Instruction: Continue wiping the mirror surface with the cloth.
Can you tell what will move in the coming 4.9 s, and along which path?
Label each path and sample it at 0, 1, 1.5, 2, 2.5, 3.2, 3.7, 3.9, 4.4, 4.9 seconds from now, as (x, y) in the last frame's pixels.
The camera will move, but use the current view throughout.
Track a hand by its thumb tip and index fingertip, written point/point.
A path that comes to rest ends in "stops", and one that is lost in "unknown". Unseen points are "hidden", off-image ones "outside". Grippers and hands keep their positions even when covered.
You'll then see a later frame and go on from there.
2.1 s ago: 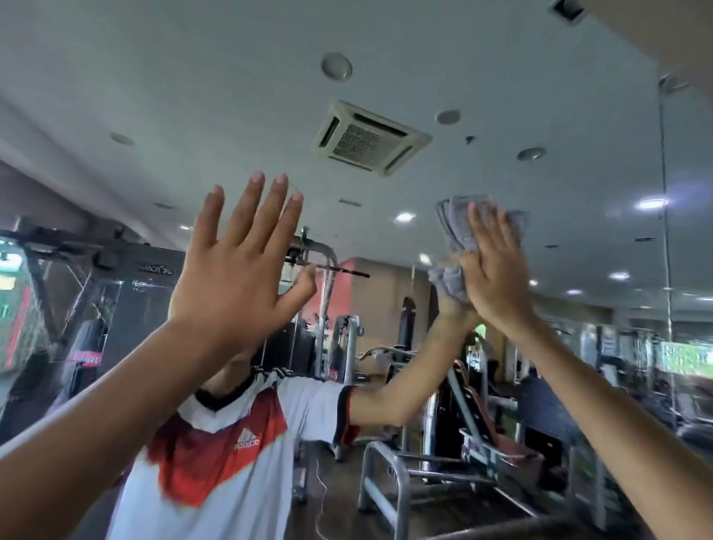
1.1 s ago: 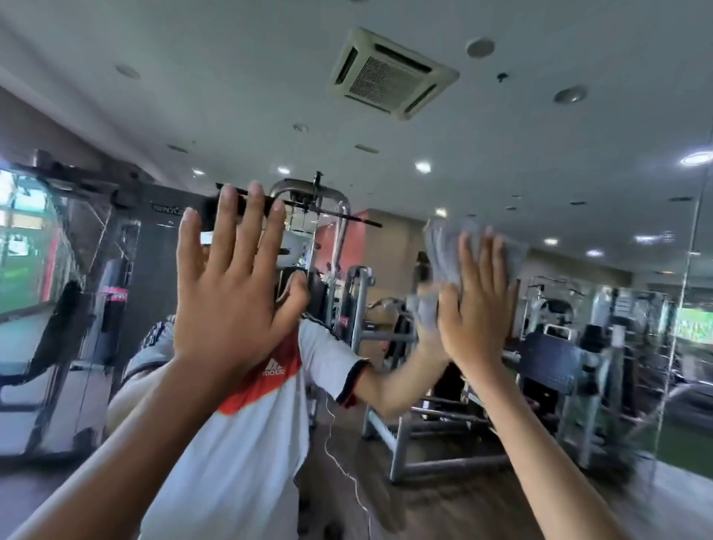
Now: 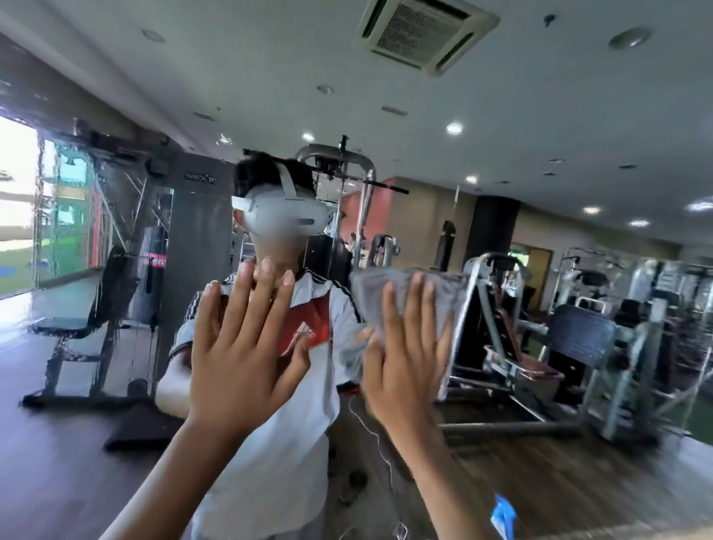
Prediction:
gray cleaning cloth: (403, 312) (382, 437) (361, 481) (410, 496) (431, 462) (392, 362) (397, 304) (396, 359) (410, 275) (434, 233)
left hand: (297, 327)/(277, 271) (274, 428)/(256, 379) (265, 444)/(249, 398) (262, 473)/(247, 425) (256, 480)/(247, 431) (282, 393)/(262, 340) (283, 330)/(275, 276) (273, 329)/(270, 276) (267, 266)/(247, 198) (301, 175)/(281, 116)
right hand: (378, 329)/(393, 283) (368, 464)/(370, 416) (346, 503)/(343, 459) (386, 506)/(397, 464) (407, 473)/(435, 431) (361, 378)/(388, 335) (370, 316)/(395, 273) (379, 381)/(379, 337) (397, 294)/(400, 245) (423, 254)/(422, 207)

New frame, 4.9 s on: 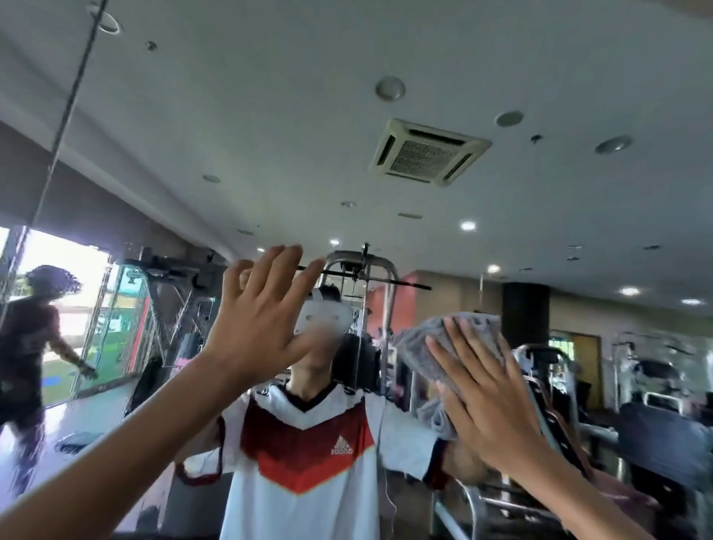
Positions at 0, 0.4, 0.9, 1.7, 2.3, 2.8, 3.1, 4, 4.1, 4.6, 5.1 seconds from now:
gray cleaning cloth: (448, 354) (406, 261) (415, 222) (459, 99) (368, 108) (326, 120) (408, 118) (366, 217) (374, 182) (348, 231) (341, 279)
left hand: (324, 311)/(308, 263) (340, 240)/(325, 198) (341, 195)/(328, 159) (329, 178)/(322, 118) (297, 194)/(279, 136) (273, 198)/(259, 142) (265, 217)/(248, 167) (219, 268)/(214, 216) (219, 272)/(213, 218) (209, 289)/(204, 235) (197, 328)/(192, 275)
right hand: (440, 375)/(434, 329) (403, 282)/(398, 239) (411, 243)/(405, 202) (444, 94)/(454, 59) (359, 109)/(354, 71) (316, 123)/(307, 79) (393, 115)/(406, 78) (355, 234)/(356, 189) (356, 191)/(368, 148) (331, 243)/(343, 198) (323, 291)/(336, 245)

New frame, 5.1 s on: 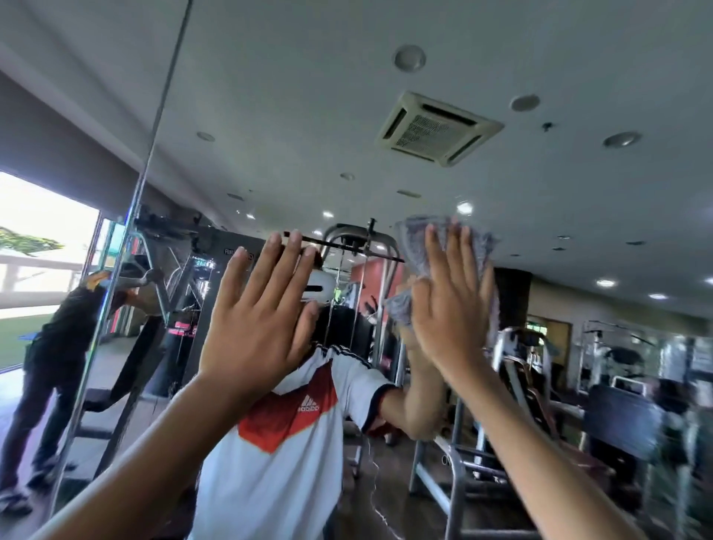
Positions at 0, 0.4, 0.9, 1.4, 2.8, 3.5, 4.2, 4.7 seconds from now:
gray cleaning cloth: (443, 258) (466, 304) (450, 322) (419, 379) (369, 482) (412, 526) outside (340, 510)
left hand: (309, 298)/(300, 244) (300, 325)/(289, 270) (289, 354)/(281, 297) (285, 407)/(274, 349) (257, 503)/(255, 446) outside/(224, 500) outside/(224, 507) (241, 510)/(223, 456)
right hand: (425, 270)/(439, 225) (441, 315)/(462, 270) (424, 331)/(445, 286) (392, 401)/(402, 352) (340, 511)/(351, 457) outside/(399, 488) outside outside/(321, 487)

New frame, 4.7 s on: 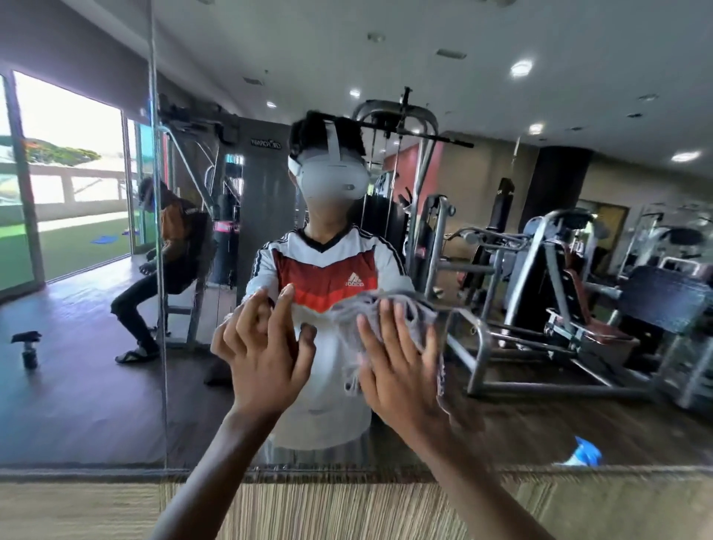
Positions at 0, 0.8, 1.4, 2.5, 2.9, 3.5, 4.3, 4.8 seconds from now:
gray cleaning cloth: (384, 326) (475, 182) (446, 132) (403, 153) (409, 45) (439, 55) outside outside
left hand: (305, 324)/(284, 286) (286, 201)/(265, 154) (300, 174)/(287, 119) (317, 128)/(292, 48) (316, 124)/(295, 49) outside outside (248, 19)/outside
right hand: (366, 350)/(367, 309) (450, 198)/(467, 151) (414, 147)/(434, 92) (407, 181)/(385, 129) (398, 81)/(385, 12) (446, 87)/(415, 33) outside outside

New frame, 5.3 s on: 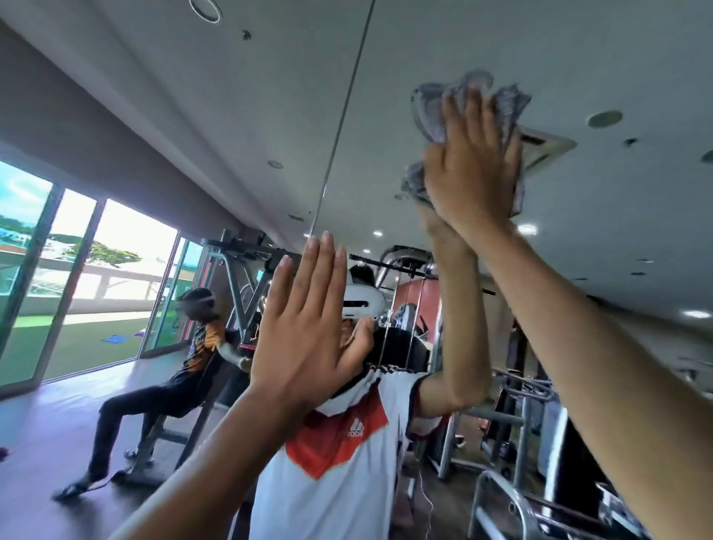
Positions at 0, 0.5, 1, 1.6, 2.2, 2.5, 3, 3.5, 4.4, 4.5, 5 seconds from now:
gray cleaning cloth: (468, 128) (487, 170) (466, 205) (376, 280) (393, 361) (389, 320) (365, 407) (317, 480) outside outside outside
left hand: (364, 313)/(333, 244) (352, 352)/(319, 283) (345, 375)/(315, 305) (330, 418)/(302, 349) (310, 461)/(277, 392) (307, 468)/(276, 399) (295, 498)/(269, 425) outside/(264, 477) outside outside outside
right hand: (437, 141)/(447, 92) (458, 180)/(472, 129) (435, 216)/(445, 163) (357, 316)/(344, 260) (394, 400)/(349, 363) (366, 351)/(362, 292) (347, 447)/(341, 386) (310, 521)/(296, 456) outside outside outside

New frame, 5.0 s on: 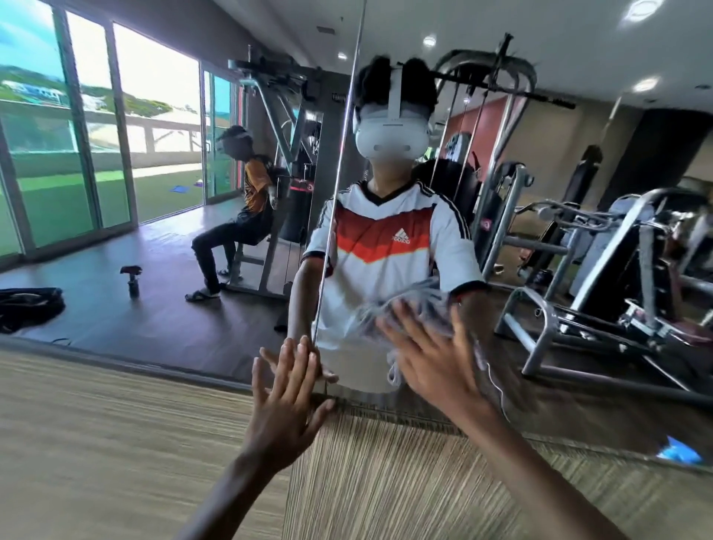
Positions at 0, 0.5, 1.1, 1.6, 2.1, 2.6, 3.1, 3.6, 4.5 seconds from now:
gray cleaning cloth: (410, 323) (429, 332) (402, 334) (398, 386) (439, 396) (365, 389) (648, 439) (454, 408) (556, 430)
left hand: (330, 395)/(310, 349) (333, 393)/(310, 349) (285, 423)/(255, 387) (272, 429)/(259, 395) (275, 426)/(257, 399) (288, 411)/(254, 398) (401, 418)/(353, 414) (407, 424)/(353, 411) (478, 433)/(415, 428)
right hand: (392, 338)/(381, 302) (416, 353)/(403, 320) (369, 341)/(381, 304) (377, 412)/(360, 392) (421, 424)/(406, 402) (360, 413)/(344, 403) (637, 458)/(615, 438) (458, 445)/(428, 419) (566, 459)/(540, 442)

